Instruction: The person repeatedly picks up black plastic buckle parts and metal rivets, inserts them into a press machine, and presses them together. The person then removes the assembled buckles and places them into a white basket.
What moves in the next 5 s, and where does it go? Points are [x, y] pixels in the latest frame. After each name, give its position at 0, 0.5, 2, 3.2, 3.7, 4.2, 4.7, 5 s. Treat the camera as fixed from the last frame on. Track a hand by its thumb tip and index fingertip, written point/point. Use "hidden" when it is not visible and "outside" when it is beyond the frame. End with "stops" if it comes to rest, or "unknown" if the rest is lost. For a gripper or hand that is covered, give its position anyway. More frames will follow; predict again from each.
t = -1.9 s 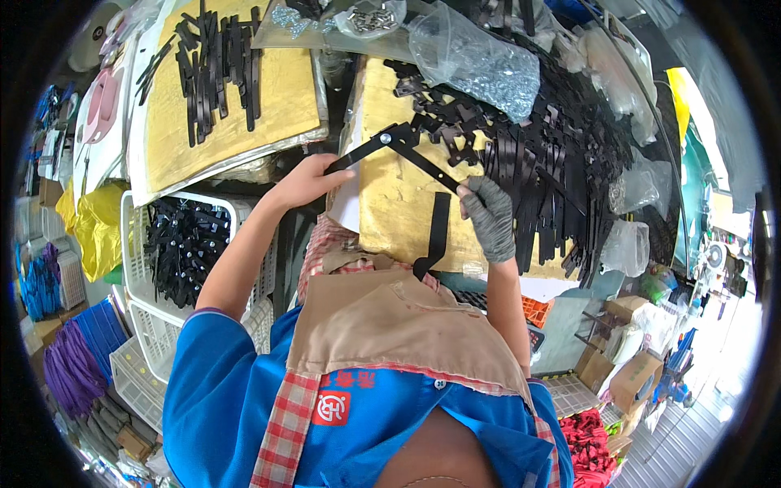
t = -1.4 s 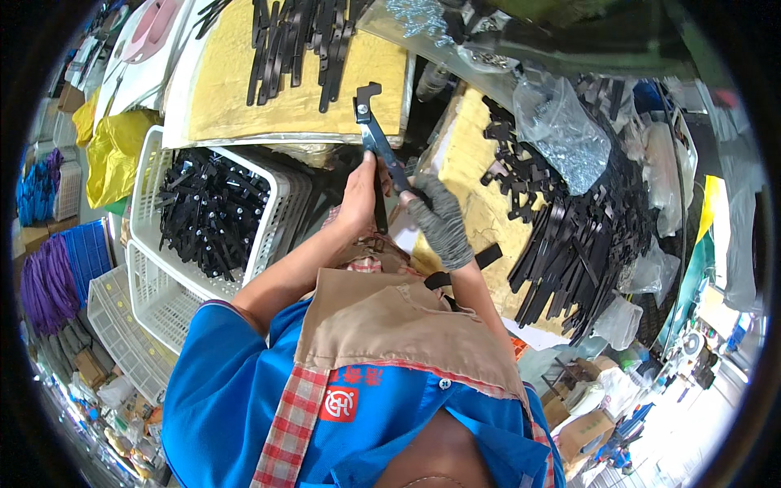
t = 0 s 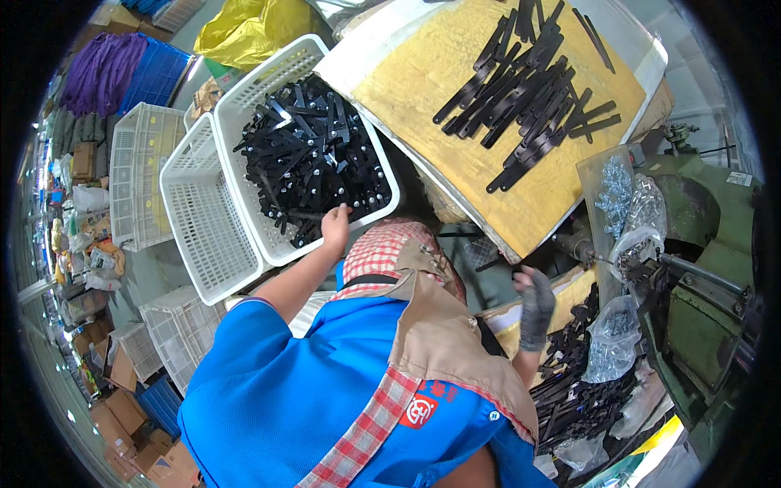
long black strip: hidden [478, 116] [578, 288] [560, 263] [564, 273] stops
long black strip: hidden hidden [578, 378] [565, 276] [570, 278] [574, 281] [564, 280] [564, 280]
small black angled bracket: hidden hidden hidden [541, 371] [541, 371] [541, 371] [558, 337] [560, 339]
left hand: [342, 204]/[348, 212] [474, 134]/[468, 126] [578, 254]/[544, 268] [498, 273]/[482, 270] [616, 225]/[616, 213] [616, 229]/[619, 220] [608, 246]/[602, 240] [608, 258]/[602, 251]
right hand: [526, 282]/[526, 274] [554, 348]/[567, 355] [574, 367]/[578, 369] [518, 295]/[518, 291] [533, 285]/[538, 279] [533, 275]/[535, 266] [544, 326]/[561, 333] [549, 326]/[557, 331]

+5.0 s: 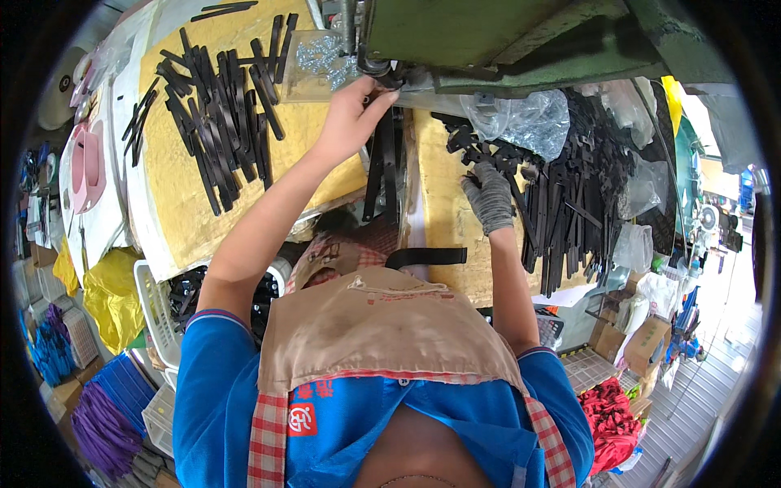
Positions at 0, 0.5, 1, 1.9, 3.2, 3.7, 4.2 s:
small black angled bracket: [476, 178] [409, 104] [395, 85] [392, 99] hidden hidden hidden
small silver rivet: hidden hidden [323, 119] [385, 105] hidden hidden hidden
long black strip: hidden hidden hidden hidden [243, 165] [349, 159] [371, 154]
long black strip: hidden hidden hidden hidden [527, 201] [444, 179] [413, 154]
left hand: [390, 97]/[383, 99] [326, 129]/[330, 128] [336, 118]/[336, 103] [381, 174]/[392, 178] [249, 163]/[245, 167] [353, 143]/[369, 166] [368, 141]/[383, 162]
right hand: [462, 180]/[473, 172] [417, 95]/[415, 99] [417, 82]/[406, 88] [431, 97]/[414, 98] [532, 204]/[524, 205] [442, 171]/[441, 179] [408, 149]/[411, 154]

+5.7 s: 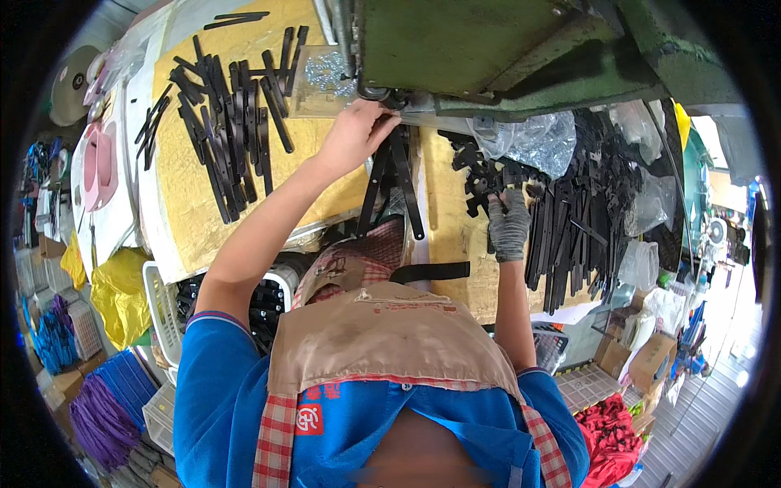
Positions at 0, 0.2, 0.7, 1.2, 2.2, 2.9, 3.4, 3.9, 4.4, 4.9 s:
long black strip: [373, 181] [373, 181] [373, 181] [373, 181] [373, 181] [373, 181] [373, 181] [377, 183] [266, 254] hidden
long black strip: [406, 181] [406, 181] [406, 181] [406, 181] [406, 181] [406, 181] [406, 181] [405, 183] [251, 227] hidden
small black angled bracket: hidden hidden [496, 171] [495, 176] [493, 187] [406, 103] [414, 113] [405, 118] [202, 270] hidden
small silver rivet: hidden hidden hidden [414, 213] [374, 179] [377, 105] [397, 117] [393, 121] [216, 268] hidden
left hand: [396, 123]/[388, 117] [359, 112]/[354, 103] [348, 103]/[343, 97] [411, 220]/[412, 209] [360, 176]/[372, 172] [385, 111]/[380, 109] [400, 123]/[388, 114] [398, 176]/[391, 197] [300, 230]/[308, 222] [277, 149]/[271, 134]
right hand: [493, 198]/[501, 197] [503, 206]/[509, 201] [495, 187]/[497, 176] [424, 198]/[411, 231] [481, 189]/[492, 190] [407, 101]/[413, 89] [421, 110]/[414, 111] [440, 122]/[427, 117] [532, 218]/[541, 212] [540, 229]/[543, 227]

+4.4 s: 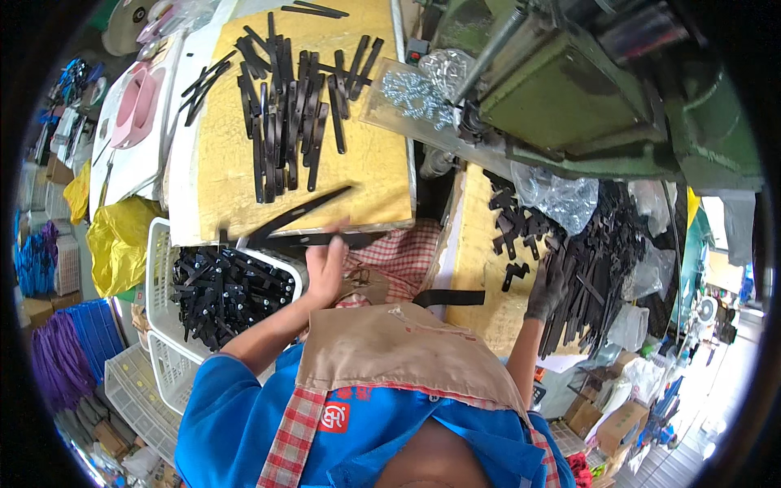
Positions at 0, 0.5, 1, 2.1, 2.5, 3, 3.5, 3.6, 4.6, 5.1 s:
long black strip: [316, 149] [320, 152] [328, 181] [425, 198] stops
long black strip: hidden hidden [513, 266] [443, 204] stops
small black angled bracket: [514, 274] [514, 274] [514, 274] [514, 274] [516, 258] [516, 232] [499, 225] [499, 222] [466, 153] [458, 144]
left hand: [340, 229]/[348, 223] [327, 146]/[325, 130] [342, 154]/[332, 153] [445, 117]/[450, 113] [442, 121]/[447, 120] [448, 143]/[449, 140] [454, 146]/[453, 146] [451, 151]/[450, 148] [452, 153]/[450, 144] [433, 209]/[434, 219]
right hand: [545, 267]/[553, 263] [548, 279]/[551, 277] [536, 238]/[535, 235] [453, 195]/[458, 195] [505, 255]/[516, 252] [507, 236]/[528, 223] [492, 226]/[505, 214] [492, 222]/[505, 210] [476, 150]/[469, 148] [478, 154]/[472, 153]

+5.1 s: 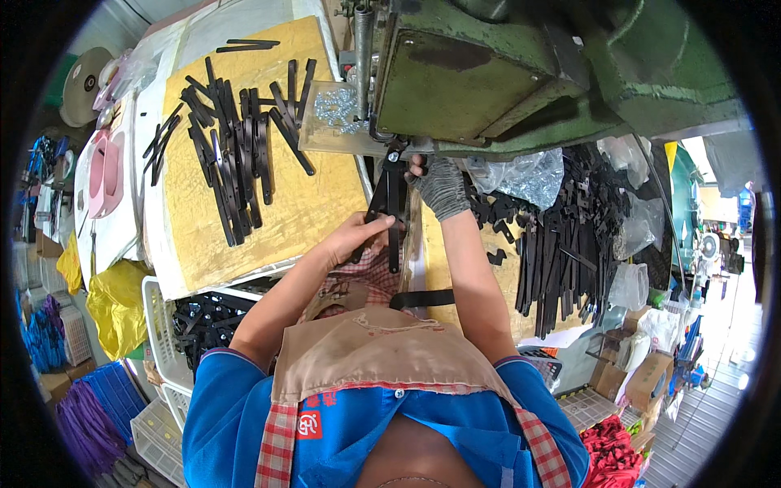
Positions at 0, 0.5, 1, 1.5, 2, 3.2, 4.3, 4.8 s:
long black strip: [375, 207] [359, 213] hidden hidden hidden hidden hidden hidden
small black angled bracket: [402, 146] [383, 137] hidden hidden hidden hidden hidden hidden
long black strip: [292, 143] [292, 143] [287, 130] [284, 204] [279, 204] [374, 207] stops
long black strip: hidden hidden hidden [528, 253] [457, 228] [391, 212] stops
small black angled bracket: hidden hidden hidden hidden hidden hidden [428, 181] [405, 146]
left hand: [389, 217]/[395, 225] [368, 215]/[381, 226] [305, 148]/[297, 124] [294, 204]/[285, 182] [279, 185]/[283, 191] [389, 120]/[393, 111] [372, 133]/[367, 128] [372, 147]/[371, 135]
right hand: [426, 151]/[419, 151] [475, 187]/[454, 180] [523, 259]/[530, 255] [529, 257]/[530, 258] [460, 228]/[460, 228] [423, 220]/[429, 212] [443, 173]/[441, 166] [405, 149]/[409, 147]

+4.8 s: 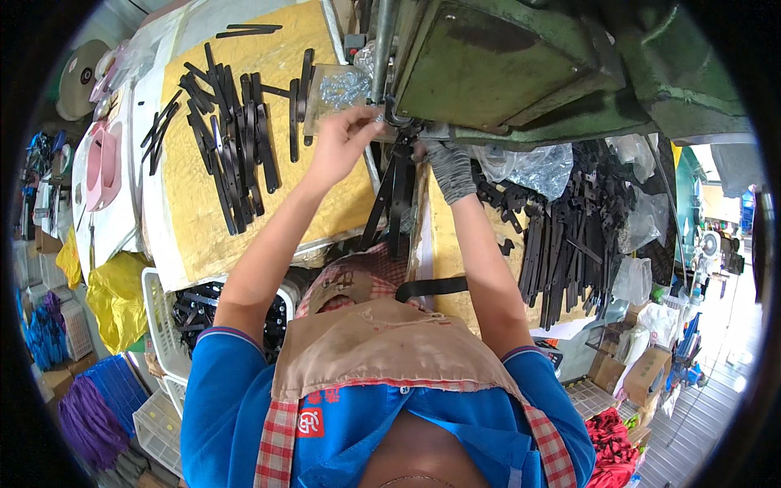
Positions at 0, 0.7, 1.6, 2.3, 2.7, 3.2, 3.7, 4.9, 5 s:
small silver rivet: [378, 118] [400, 141] hidden hidden hidden hidden hidden hidden hidden
long black strip: [294, 120] [294, 120] [294, 120] [290, 142] [294, 155] [350, 193] [361, 208] [368, 202] [368, 202]
long black strip: [304, 85] [304, 85] [304, 85] [297, 174] [305, 168] stops
long black strip: hidden hidden hidden [532, 265] [528, 245] [442, 208] [415, 191] [411, 203] [411, 203]
left hand: [380, 132]/[379, 120] [392, 201]/[398, 216] [317, 170]/[300, 149] [304, 157]/[295, 145] [294, 122]/[286, 121] [370, 146]/[363, 149] [393, 152]/[384, 146] [401, 141]/[398, 135] [402, 141]/[399, 135]
right hand: [413, 135]/[416, 133] [440, 137]/[429, 133] [537, 244]/[554, 248] [550, 244]/[554, 242] [537, 229]/[529, 231] [446, 220]/[444, 228] [419, 203]/[421, 203] [457, 204]/[464, 200] [455, 197]/[461, 194]

